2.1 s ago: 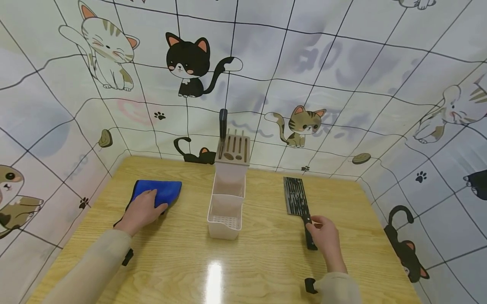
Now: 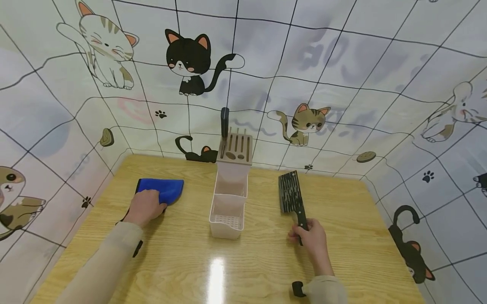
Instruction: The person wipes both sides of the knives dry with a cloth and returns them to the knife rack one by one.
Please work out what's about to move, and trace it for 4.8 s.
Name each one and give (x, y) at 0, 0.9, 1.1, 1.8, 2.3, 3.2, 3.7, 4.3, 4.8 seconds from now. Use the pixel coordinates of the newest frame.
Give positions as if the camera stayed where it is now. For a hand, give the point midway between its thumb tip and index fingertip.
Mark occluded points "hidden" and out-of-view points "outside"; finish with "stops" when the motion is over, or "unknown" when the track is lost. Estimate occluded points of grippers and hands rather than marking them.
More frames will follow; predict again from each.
blue cloth with black trim: (157, 190) (162, 183) (167, 180) (187, 167) (207, 159) (230, 160) (226, 157) (226, 150) (230, 154)
cleaver with striped blade and black handle: (293, 201) (286, 194) (282, 189) (277, 180) (268, 181) (244, 191) (239, 193) (240, 190) (242, 181)
left hand: (163, 205) (159, 195) (161, 190) (180, 176) (198, 165) (221, 172) (230, 163) (233, 156) (237, 160)
right hand: (301, 224) (294, 214) (291, 212) (282, 212) (276, 217) (261, 228) (256, 230) (256, 227) (255, 219)

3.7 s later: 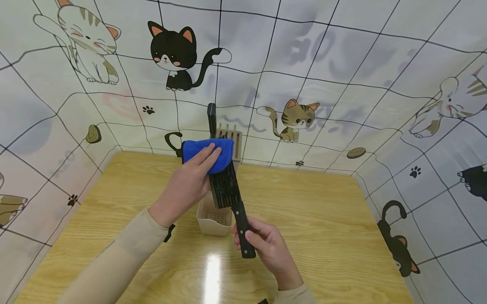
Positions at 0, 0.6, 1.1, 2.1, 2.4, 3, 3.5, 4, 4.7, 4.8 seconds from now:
blue cloth with black trim: (208, 154) (207, 146) (212, 150) (218, 156) (222, 155) (228, 162) (232, 169) (234, 174) stops
cleaver with striped blade and black handle: (226, 190) (227, 187) (229, 178) (232, 171) (234, 170) (240, 165) (244, 162) stops
left hand: (217, 160) (219, 152) (223, 156) (229, 162) (233, 160) (239, 171) (243, 178) (245, 187) stops
right hand: (242, 227) (243, 224) (242, 216) (243, 206) (246, 206) (249, 202) (251, 196) (252, 195) (250, 201) (249, 203)

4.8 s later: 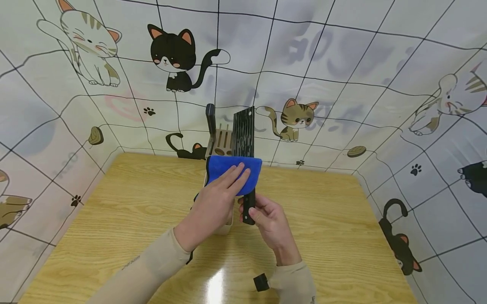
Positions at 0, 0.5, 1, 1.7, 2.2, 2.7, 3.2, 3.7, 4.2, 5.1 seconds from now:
blue cloth with black trim: (233, 172) (228, 162) (222, 147) (218, 138) (226, 153) (236, 166) (238, 173) (235, 179) (234, 179) (218, 158)
cleaver with striped blade and black handle: (244, 158) (238, 161) (234, 166) (232, 169) (237, 165) (247, 159) (251, 158) (250, 157) (248, 156) (229, 169)
left hand: (244, 183) (239, 171) (233, 152) (229, 144) (237, 159) (246, 174) (252, 184) (252, 192) (250, 192) (229, 165)
right hand: (249, 202) (246, 208) (245, 212) (245, 213) (245, 210) (249, 202) (251, 198) (253, 198) (252, 200) (241, 215)

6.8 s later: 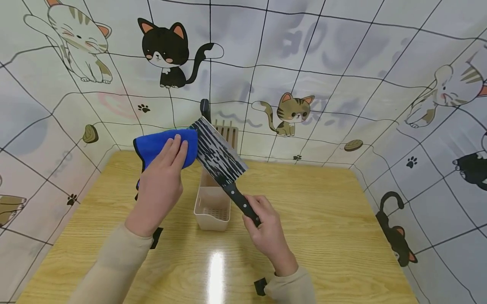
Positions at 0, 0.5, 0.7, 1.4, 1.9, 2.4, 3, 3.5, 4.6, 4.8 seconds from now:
blue cloth with black trim: (165, 150) (194, 167) (200, 172) (199, 167) (207, 170) (200, 163) (183, 149) (175, 142) (203, 165) (208, 168)
cleaver with striped blade and black handle: (222, 162) (221, 163) (220, 164) (215, 169) (215, 169) (216, 168) (217, 169) (217, 168) (222, 165) (224, 165)
left hand: (183, 154) (212, 176) (219, 181) (220, 177) (228, 183) (219, 174) (203, 158) (191, 148) (221, 177) (226, 180)

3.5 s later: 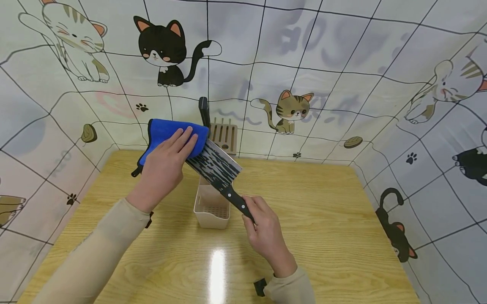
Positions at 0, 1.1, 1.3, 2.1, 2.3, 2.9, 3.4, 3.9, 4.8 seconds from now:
blue cloth with black trim: (174, 141) (202, 164) (207, 167) (203, 167) (205, 171) (212, 186) (210, 182) (197, 167) (177, 146)
left hand: (190, 147) (220, 176) (225, 179) (220, 178) (224, 181) (237, 200) (233, 196) (216, 178) (196, 154)

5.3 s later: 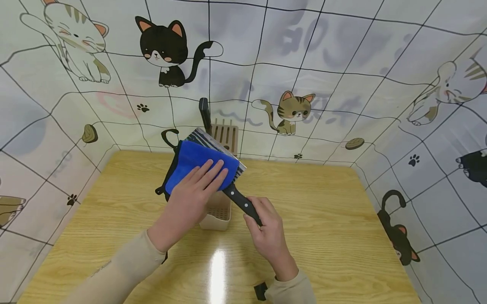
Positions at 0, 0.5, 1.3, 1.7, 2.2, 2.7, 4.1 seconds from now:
blue cloth with black trim: (199, 166) (211, 181) (203, 175) (187, 164) (176, 151) (181, 137) (207, 152)
cleaver with striped blade and black handle: (220, 168) (219, 168) (217, 169) (221, 171) (223, 172) (221, 179) (223, 175)
left hand: (216, 181) (233, 197) (222, 187) (207, 174) (190, 157) (189, 146) (220, 163)
right hand: (247, 206) (247, 204) (246, 207) (248, 209) (255, 210) (256, 213) (253, 217)

